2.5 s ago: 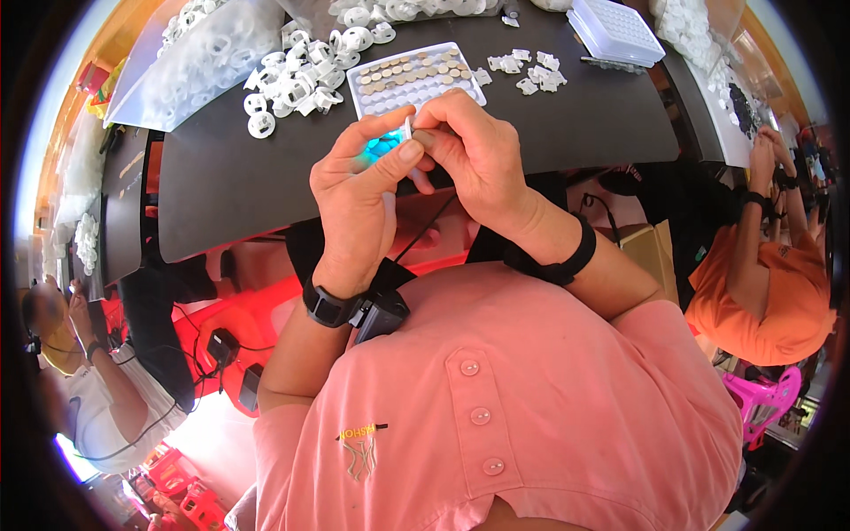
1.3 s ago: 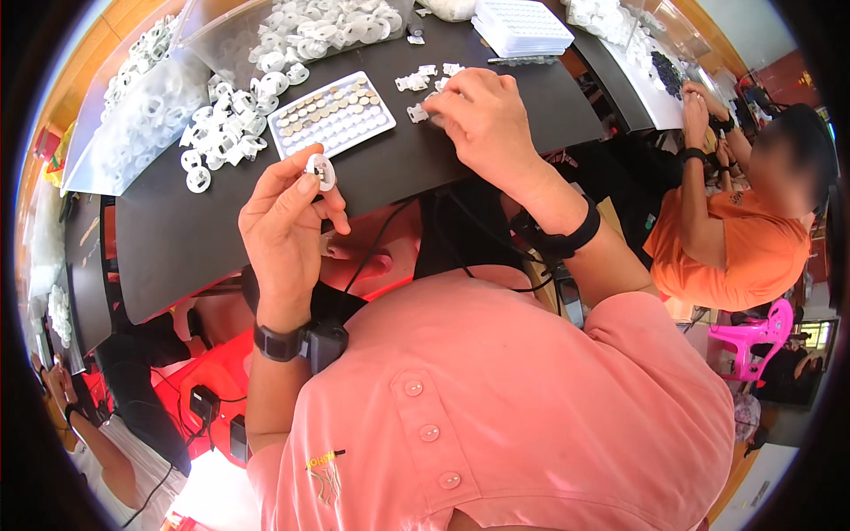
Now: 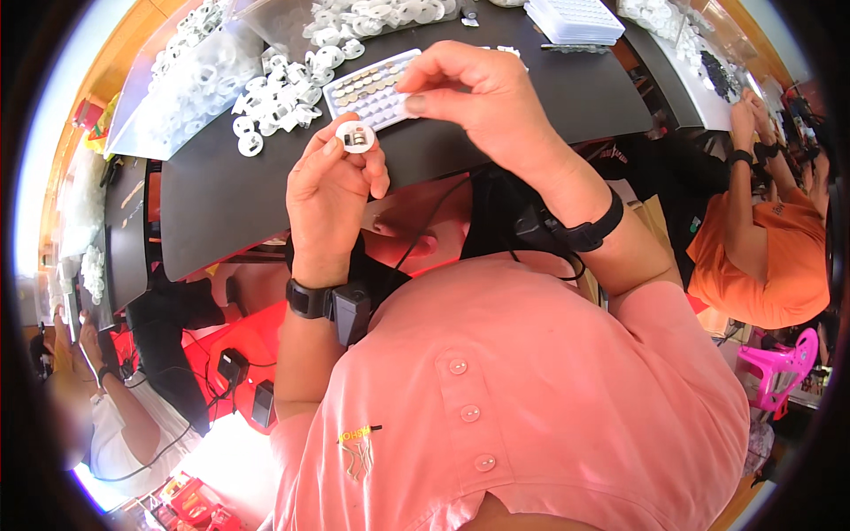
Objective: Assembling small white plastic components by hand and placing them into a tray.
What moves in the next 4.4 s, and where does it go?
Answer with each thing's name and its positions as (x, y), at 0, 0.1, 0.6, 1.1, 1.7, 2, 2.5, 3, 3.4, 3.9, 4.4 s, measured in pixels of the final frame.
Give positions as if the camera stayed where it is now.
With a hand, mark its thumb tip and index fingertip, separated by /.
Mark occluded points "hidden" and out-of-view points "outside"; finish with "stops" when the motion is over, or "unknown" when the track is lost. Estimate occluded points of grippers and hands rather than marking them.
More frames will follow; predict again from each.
small white plastic cover: hidden (371, 120) (373, 119) (362, 136) (365, 139) (365, 139) (366, 139) (364, 138) (366, 136) (365, 139) (362, 143)
right hand: (415, 102)/(409, 93) (382, 115)/(373, 107) (383, 107)/(373, 97) (371, 124)/(353, 121) (367, 138)/(359, 127) (393, 111)/(390, 97) (372, 138)/(369, 124) (370, 140)/(373, 123) (367, 143)/(373, 124) (373, 147)/(373, 127) (372, 147)/(378, 133)

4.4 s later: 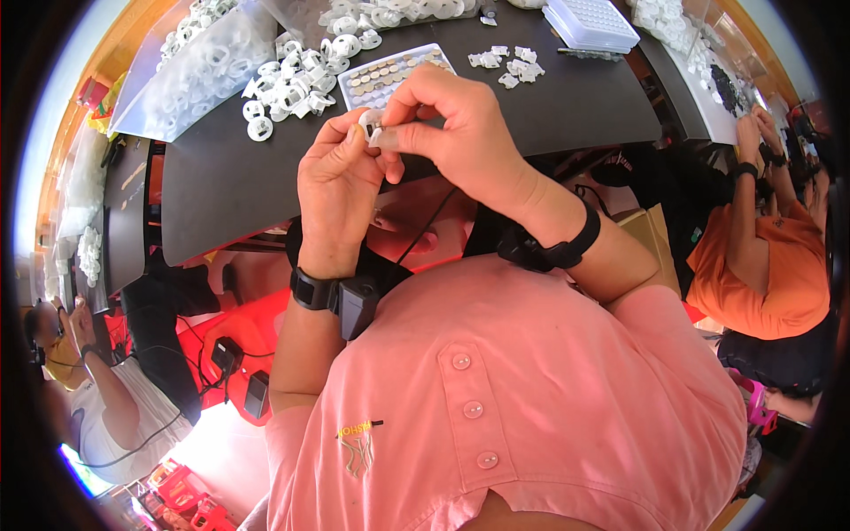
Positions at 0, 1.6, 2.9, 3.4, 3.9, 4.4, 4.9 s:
round white plastic housing: (260, 129) (260, 129) (260, 129) (260, 129) (260, 129) (264, 135) (345, 137)
left hand: (349, 126)/(368, 110) (349, 123)/(375, 110) (353, 122)/(379, 109) (349, 126)/(371, 122) (241, 141)/(230, 130) (266, 131)/(259, 130) (344, 130)/(341, 121)
right hand: (387, 139)/(394, 125) (382, 129)/(396, 124) (381, 124)/(390, 110) (370, 143)/(369, 128) outside (430, 120)/(428, 116) (360, 116)/(351, 106)

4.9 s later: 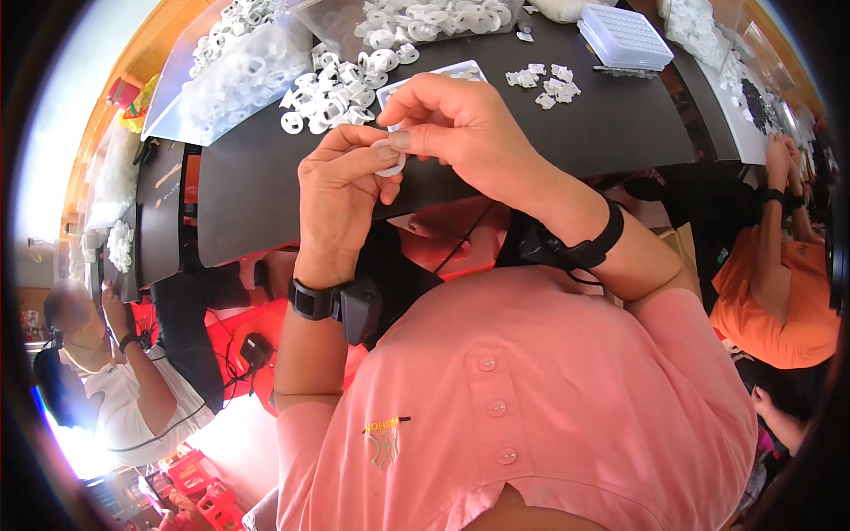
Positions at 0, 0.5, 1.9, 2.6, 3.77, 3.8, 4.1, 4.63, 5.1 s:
round white plastic housing: (388, 158) (424, 149) (416, 143) (416, 141) (409, 157) (410, 157) (415, 160) stops
silver button cell battery: hidden hidden hidden (423, 142) (415, 162) (416, 161) (420, 164) hidden hidden
left hand: (387, 149)/(384, 139) (407, 162)/(417, 129) (403, 150)/(409, 124) (398, 144)/(406, 121) (393, 161)/(401, 137) (393, 161)/(401, 137) (398, 163)/(406, 139) (406, 166)/(417, 144) (401, 163)/(410, 141)
right hand: (403, 136)/(393, 127) (436, 137)/(436, 115) (476, 95)/(473, 93) (432, 137)/(433, 130) (424, 165)/(424, 158) (424, 166)/(424, 157) (432, 161)/(434, 154) (432, 175)/(436, 166) (429, 166)/(436, 163)

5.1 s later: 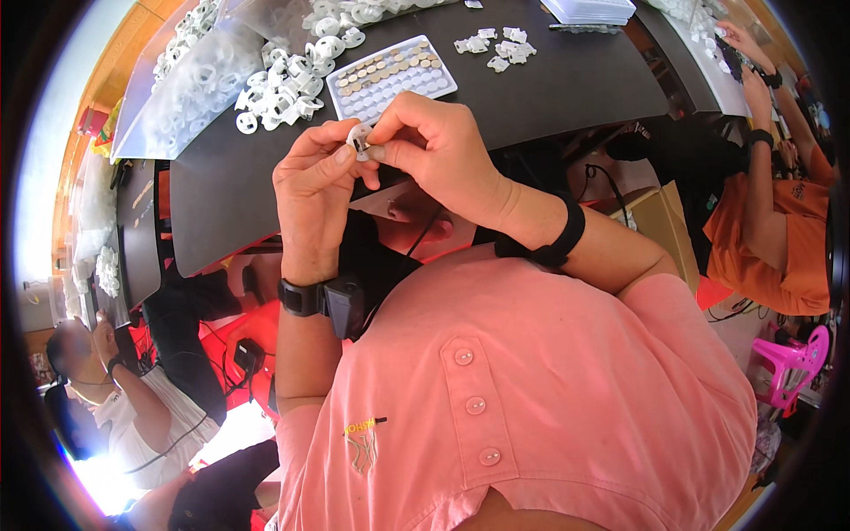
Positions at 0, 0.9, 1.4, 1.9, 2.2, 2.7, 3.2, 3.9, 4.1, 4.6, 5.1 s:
left hand: (346, 147)/(355, 124) (343, 148)/(354, 125) (341, 150)/(347, 123) (344, 151)/(349, 123) (348, 151)/(351, 125) (342, 151)/(347, 124) (350, 143)/(364, 123) (354, 141)/(366, 122) (344, 140)/(359, 121) (323, 145)/(348, 118) (316, 149)/(341, 122)
right hand: (376, 146)/(382, 142) (376, 144)/(371, 142) (374, 147)/(375, 140) (378, 143)/(383, 144) (373, 146)/(376, 142) (373, 148)/(372, 139) (380, 151)/(377, 139) (376, 134)/(386, 134) (367, 135)/(376, 134) (412, 85)/(419, 77) (447, 61)/(444, 56)

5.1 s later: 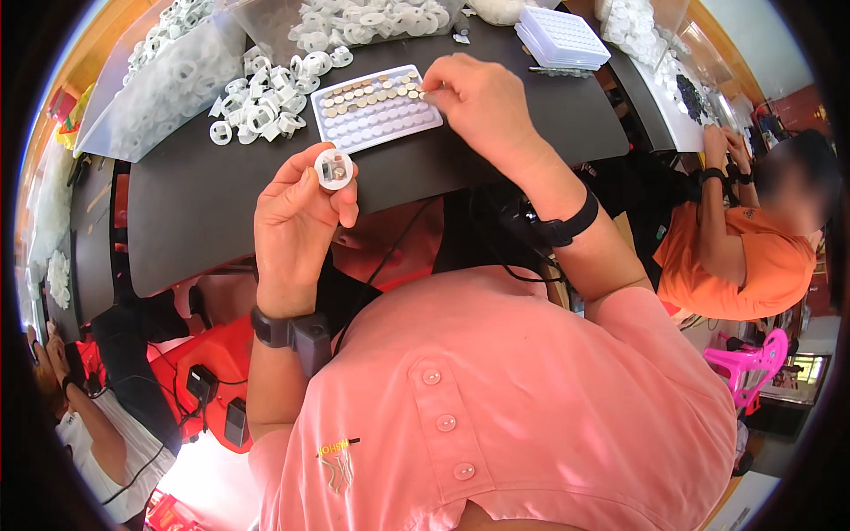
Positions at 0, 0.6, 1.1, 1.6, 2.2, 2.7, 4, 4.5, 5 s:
silver button cell battery: (413, 94) (413, 93) (364, 135) (343, 158) (338, 154) hidden hidden (339, 154) (332, 161)
left hand: (302, 170)/(329, 144) (308, 168)/(335, 143) (314, 163)/(336, 138) (312, 161)/(333, 138) (311, 155)/(333, 134) (314, 161)/(333, 140) (303, 153)/(326, 134) (314, 159)/(333, 134) (299, 166)/(322, 139)
right hand: (433, 93)/(432, 88) (427, 91)/(422, 88) (376, 135)/(375, 124) (357, 162)/(361, 158) (353, 148)/(352, 143) (351, 153)/(351, 151) (339, 148)/(334, 145) (342, 152)/(341, 146) (342, 155)/(348, 154)

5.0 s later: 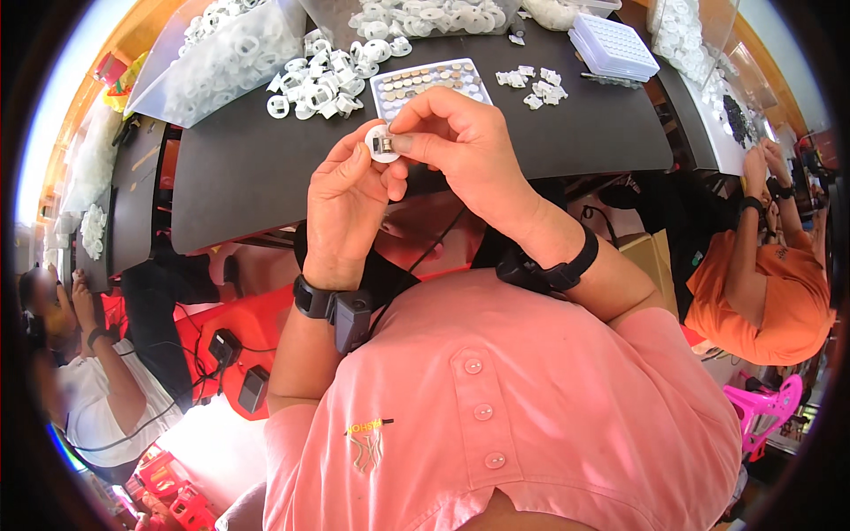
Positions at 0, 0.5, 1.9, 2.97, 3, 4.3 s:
round white plastic housing: (382, 143) (389, 143) (388, 136) (409, 135) (410, 134) (388, 93)
silver button cell battery: (386, 142) (392, 143) (392, 136) (414, 137) (415, 136) hidden
left hand: (355, 143)/(379, 121) (370, 143)/(389, 123) (368, 136)/(392, 117) (390, 129)/(407, 119) (391, 128)/(407, 118) (397, 101)/(392, 79)
right hand: (398, 137)/(404, 136) (399, 145)/(403, 144) (404, 139)/(407, 134) (431, 140)/(435, 131) (435, 138)/(439, 129) (448, 117)/(446, 101)

